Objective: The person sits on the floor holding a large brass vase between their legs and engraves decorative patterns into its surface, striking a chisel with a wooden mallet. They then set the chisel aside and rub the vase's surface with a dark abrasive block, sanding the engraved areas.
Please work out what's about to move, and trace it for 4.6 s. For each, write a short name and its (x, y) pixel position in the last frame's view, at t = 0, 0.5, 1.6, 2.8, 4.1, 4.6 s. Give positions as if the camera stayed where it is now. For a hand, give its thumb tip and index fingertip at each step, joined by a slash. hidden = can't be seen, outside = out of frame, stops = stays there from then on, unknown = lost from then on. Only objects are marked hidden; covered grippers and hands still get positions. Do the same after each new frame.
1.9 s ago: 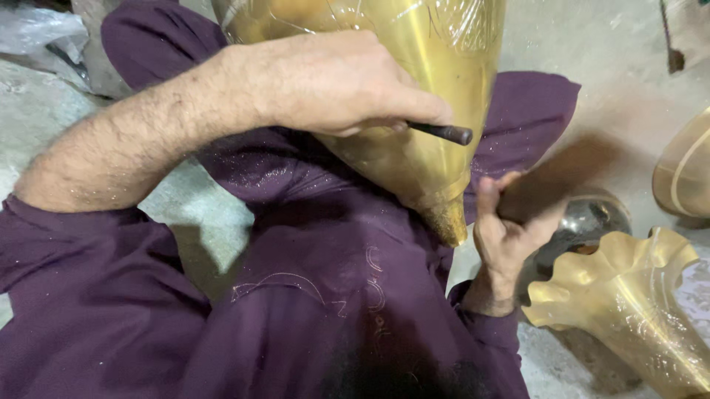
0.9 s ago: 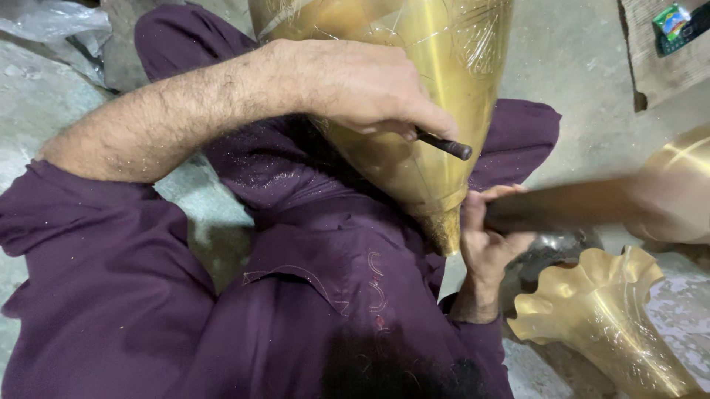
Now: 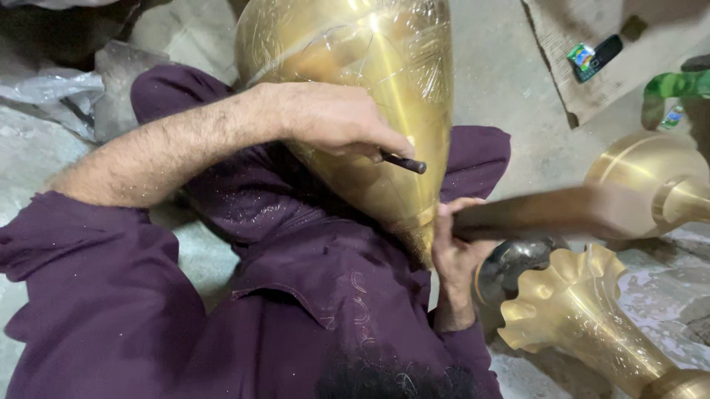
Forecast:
dark metal chisel: (399, 161) (397, 159) (310, 89) (378, 104) (377, 94) (369, 96)
flat wooden mallet: (544, 215) (467, 175) (526, 136) (577, 50) (487, 38) (457, 43)
left hand: (374, 163)/(413, 159) (373, 162)/(410, 161) (320, 109)/(319, 75) (376, 128)/(377, 85) (378, 118)/(384, 73) (374, 121)/(365, 79)
right hand: (440, 204)/(470, 194) (429, 190)/(453, 186) (458, 169)/(467, 161) (544, 108)/(587, 61) (507, 75)/(531, 36) (517, 58)/(512, 26)

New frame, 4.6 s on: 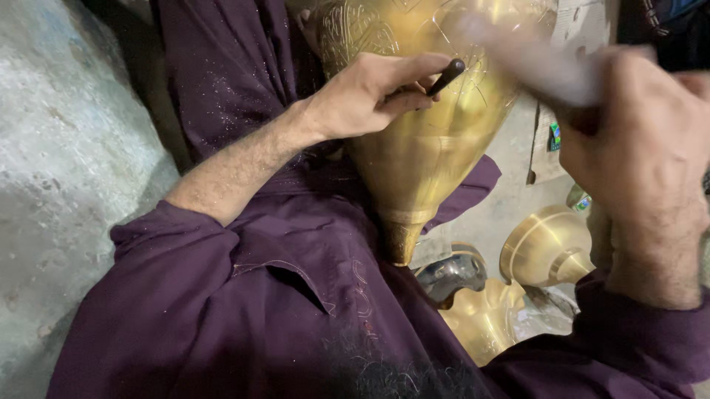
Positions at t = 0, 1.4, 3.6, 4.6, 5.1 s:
dark metal chisel: (443, 80) (350, 14) (507, 10) (444, 111) (457, 115)
flat wooden mallet: (544, 72) (509, 205) hidden hidden hidden
dark rectangular abrasive block: hidden hidden hidden (398, 123) (449, 151)
left hand: (428, 106)/(454, 62) (370, 39)/outside (486, 33)/outside (385, 69)/(424, 129) (448, 159)/(444, 131)
right hand: (583, 110)/(607, 81) (476, 198)/(492, 193) unknown

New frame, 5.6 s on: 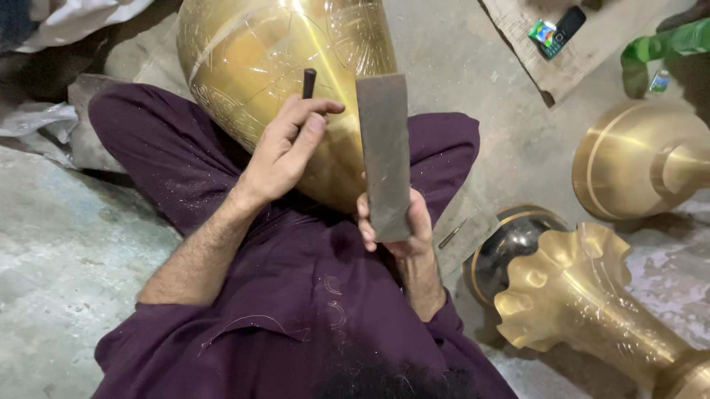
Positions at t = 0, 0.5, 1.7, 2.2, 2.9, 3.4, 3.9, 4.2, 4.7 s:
dark metal chisel: (308, 89) (352, 81) (378, 113) (322, 106) (322, 98) (324, 100) (313, 106) (363, 142) hidden
dark rectangular abrasive block: (385, 157) (374, 166) (424, 279) (420, 284) (421, 289) (416, 288) (435, 353) (445, 244) (311, 175)
left hand: (321, 121)/(338, 107) (272, 88)/(361, 113) (360, 137)/(378, 148) (311, 133)/(333, 142) (313, 125)/(338, 131) (320, 135)/(342, 137) (320, 150)/(337, 138) (357, 205)/(391, 158) (265, 132)/(344, 143)
right hand: (414, 207)/(372, 172) (375, 211)/(419, 183) (412, 265)/(446, 273) (408, 268)/(437, 278) (405, 280)/(434, 283) (403, 286)/(431, 273) (430, 344)/(450, 329) (464, 259)/(433, 242) (405, 167)/(402, 169)

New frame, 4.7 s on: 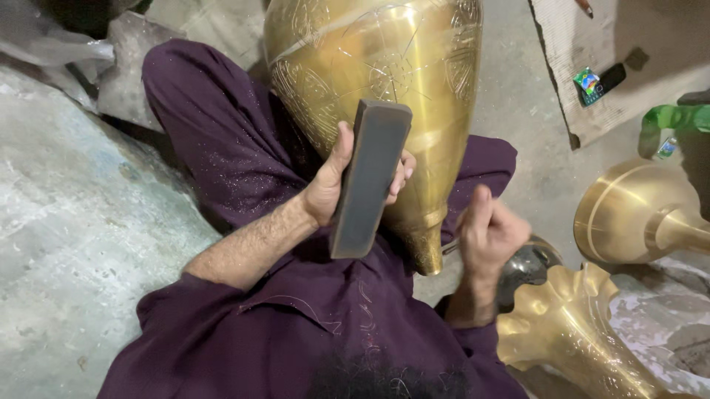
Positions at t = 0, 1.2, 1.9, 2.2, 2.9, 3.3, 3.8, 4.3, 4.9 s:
dark metal chisel: hidden (408, 201) (385, 173) (394, 168) (400, 173) (413, 163) (396, 161) (369, 182) (410, 173)
dark rectangular abrasive block: (371, 180) (354, 156) (366, 149) (371, 158) (382, 164) (388, 167) (369, 161) (345, 137) (381, 157)
left hand: (339, 129)/(408, 153) (308, 103)/(399, 135) (324, 109)/(393, 136) (337, 129)/(397, 146) (368, 133)/(414, 140) (359, 125)/(415, 136) (343, 118)/(402, 136) (334, 99)/(390, 119) (363, 108)/(412, 132)
right hand: (455, 188)/(448, 188) (420, 198)/(416, 176) (384, 196)/(387, 184) (390, 188)/(389, 175) (407, 188)/(410, 180) (405, 179)/(409, 171) (394, 180)/(402, 174) (383, 175)/(388, 165) (405, 183)/(413, 176)

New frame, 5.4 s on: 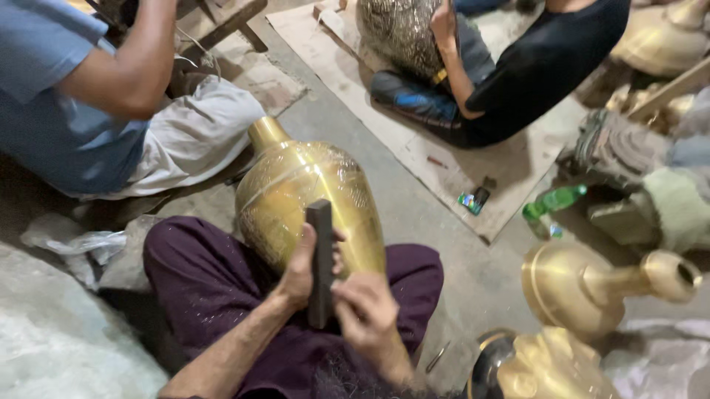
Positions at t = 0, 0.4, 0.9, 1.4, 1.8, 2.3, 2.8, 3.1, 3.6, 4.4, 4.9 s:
dark metal chisel: (338, 288) (351, 293) (381, 283) (321, 300) (302, 279) (303, 251) (312, 262) (318, 270) (327, 294) (340, 259) (329, 260)
dark rectangular abrasive block: (319, 264) (330, 277) (349, 295) (304, 253) (290, 244) (293, 251) (282, 233) (299, 268) (309, 274) (320, 274) (313, 267)
left hand: (308, 234)/(347, 249) (314, 243)/(352, 259) (325, 252)/(363, 269) (286, 236)/(338, 250) (263, 230)/(313, 227) (270, 214)/(320, 217) (264, 208)/(312, 212) (276, 241)/(323, 250) (289, 249)/(334, 257) (293, 238)/(337, 250) (291, 239)/(333, 250)
right hand: (346, 286)/(345, 275) (350, 300)/(352, 286) (368, 305)/(373, 294) (333, 302)/(335, 290) (310, 281)/(312, 270) (303, 285)/(305, 271) (314, 282)/(314, 273) (325, 283)/(324, 267) (332, 290)/(331, 277) (333, 272)/(331, 260) (333, 269)/(330, 255)

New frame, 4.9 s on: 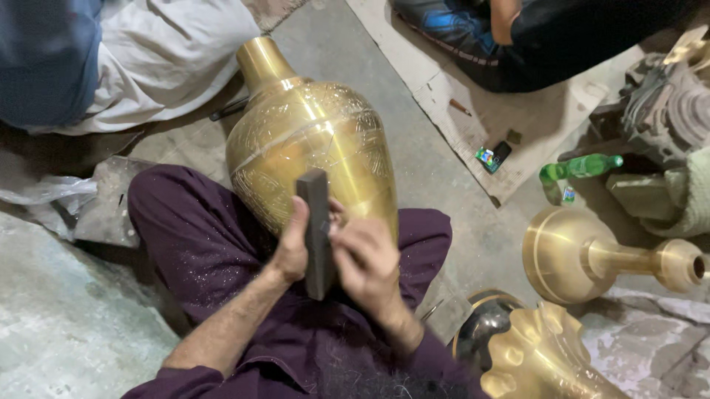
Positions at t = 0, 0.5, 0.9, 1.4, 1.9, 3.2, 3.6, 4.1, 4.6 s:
dark metal chisel: (336, 233) (326, 248) (331, 237) (354, 223) (326, 247) (361, 210) (350, 211) (316, 249) (326, 225)
dark rectangular abrasive block: (316, 233) (306, 225) (312, 235) (324, 237) (307, 217) (328, 232) (324, 232) (294, 220) (306, 235)
left hand: (293, 203)/(339, 213) (285, 197)/(335, 204) (285, 201)/(332, 208) (297, 201)/(339, 213) (291, 195)/(339, 202) (298, 194)/(343, 203) (296, 194)/(342, 205) (275, 195)/(326, 201) (277, 197)/(325, 207)
right hand: (340, 242)/(338, 230) (334, 243)/(334, 234) (331, 246)/(332, 235) (340, 238)/(340, 230) (337, 239)/(336, 227) (342, 225)/(340, 214) (340, 228)/(339, 220) (328, 243)/(326, 230) (328, 236)/(327, 228)

